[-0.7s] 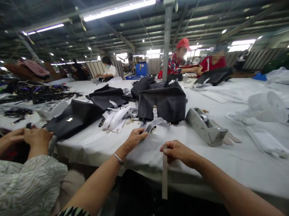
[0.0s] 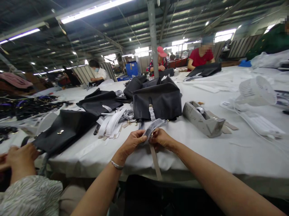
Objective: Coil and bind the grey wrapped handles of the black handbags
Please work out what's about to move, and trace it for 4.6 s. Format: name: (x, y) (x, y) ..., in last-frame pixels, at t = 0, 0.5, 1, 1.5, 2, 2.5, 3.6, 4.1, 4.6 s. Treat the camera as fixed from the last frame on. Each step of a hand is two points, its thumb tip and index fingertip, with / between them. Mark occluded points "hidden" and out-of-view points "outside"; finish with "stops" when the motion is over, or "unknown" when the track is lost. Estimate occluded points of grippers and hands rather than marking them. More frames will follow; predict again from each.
beige and white paper strip: (155, 161) (155, 159) (161, 154) (163, 159) (161, 161) (159, 160) (157, 149) (157, 147) (154, 142)
left hand: (148, 138)/(150, 133) (150, 138)/(151, 133) (148, 139)/(149, 133) (156, 146)/(147, 127) (158, 151)/(153, 129) (158, 151)/(159, 144) (159, 151)/(158, 144) (156, 150)/(157, 140) (156, 146)/(152, 130)
right hand: (148, 142)/(150, 139) (148, 144)/(152, 141) (149, 142)/(151, 143) (159, 153)/(160, 152) (159, 143)/(154, 143) (159, 142)/(156, 144) (161, 152)/(157, 153) (158, 143)/(157, 145) (154, 142)/(152, 138)

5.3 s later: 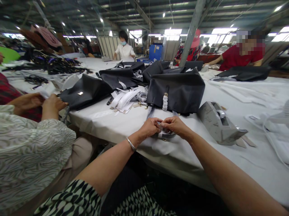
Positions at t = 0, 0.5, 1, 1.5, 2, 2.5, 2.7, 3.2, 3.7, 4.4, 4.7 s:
black handbag with grey wrapped handles: (174, 94) (172, 94) (170, 94) (174, 92) (172, 91) (173, 91) (173, 91) (172, 91) (172, 93) (168, 93) (167, 93)
piece of clear tape: hidden hidden hidden hidden hidden (232, 120) (251, 121) (230, 140) (161, 135) (158, 135) hidden
left hand: (162, 131)/(164, 123) (161, 133)/(163, 128) (160, 133)/(162, 131) (159, 138)/(163, 134) (158, 137)/(163, 132) stops
right hand: (160, 124)/(161, 128) (160, 130)/(158, 131) (160, 143)/(156, 136) (161, 151)/(158, 141) (242, 117)/(240, 125) (233, 119)/(236, 122) (255, 120)/(253, 122) (233, 139)/(236, 143) (162, 133)/(161, 137) (159, 136)/(158, 139) (159, 134)/(158, 139)

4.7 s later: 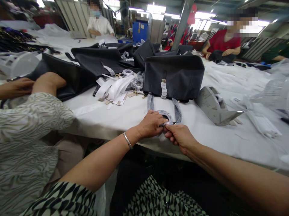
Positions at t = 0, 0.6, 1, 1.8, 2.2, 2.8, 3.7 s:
black handbag with grey wrapped handles: (173, 78) (174, 77) (177, 76) (178, 78) (162, 80) (158, 83) (161, 80)
beige and white paper strip: (167, 125) (165, 125) (164, 123) (163, 119) (158, 112) (155, 107) (156, 106)
left hand: (162, 127)/(167, 123) (161, 128)/(168, 124) (161, 125)/(165, 121) (159, 121)/(163, 115) (158, 115)/(157, 108) (160, 113)/(155, 105) (156, 113)/(155, 106)
right hand: (166, 125)/(165, 130) (166, 126)/(166, 130) (165, 128)/(165, 130) (162, 123)/(163, 125) (158, 116)/(159, 118) (158, 111)/(157, 113) (155, 111)/(151, 111)

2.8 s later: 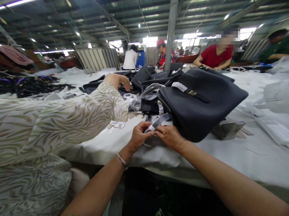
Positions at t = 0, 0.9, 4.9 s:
left hand: (156, 134)/(152, 126) (153, 134)/(152, 127) (152, 127)/(150, 130)
right hand: (155, 132)/(156, 133) (149, 134)/(147, 134) unknown

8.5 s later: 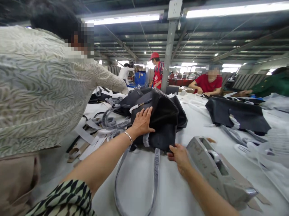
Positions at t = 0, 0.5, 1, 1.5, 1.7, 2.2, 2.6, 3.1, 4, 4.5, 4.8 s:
black handbag with grey wrapped handles: (156, 135) (147, 131) (156, 136) (150, 128) (154, 127) (153, 119) (154, 124) (156, 124) (152, 138) stops
black handbag with gold buckle: (158, 107) (161, 89) (162, 90) (154, 96) (148, 115) stops
left hand: (151, 127)/(150, 106) (138, 97)/(138, 96) (141, 99)/(143, 97) (144, 106)/(142, 98) (143, 141)/(139, 121) (136, 123)/(137, 119) (138, 121)/(140, 118) (138, 117)/(141, 115) (115, 172)/(116, 167) outside outside
right hand: (168, 143)/(171, 144) (159, 137)/(160, 139) (175, 141)/(177, 142) (172, 123)/(172, 122) (172, 124)/(172, 123) (175, 119)/(174, 119) (142, 144)/(142, 140) (142, 149)/(142, 146) (176, 179)/(161, 179) (167, 182)/(160, 175) (173, 180)/(176, 177)

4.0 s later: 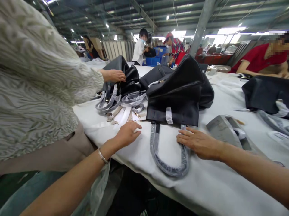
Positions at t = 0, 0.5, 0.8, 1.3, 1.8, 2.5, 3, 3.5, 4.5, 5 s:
black handbag with grey wrapped handles: (173, 112) (173, 112) (172, 112) (172, 113) (172, 113) (167, 115) (167, 117) (169, 119) stops
left hand: (141, 131)/(142, 129) (156, 169)/(159, 162) (168, 174)/(170, 168) (174, 165)/(168, 157) (162, 144)/(157, 137) (127, 127)/(130, 128) (146, 160)/(148, 161) (155, 180)/(157, 176) (161, 167)/(155, 163) unknown
right hand: (193, 145)/(178, 143) (185, 143)/(179, 139) (190, 145)/(192, 144) (189, 155)/(182, 143) (189, 160)/(198, 166) (169, 176)/(169, 177) (172, 158)/(164, 154) (182, 160)/(169, 160) (190, 81)/(196, 79) unknown

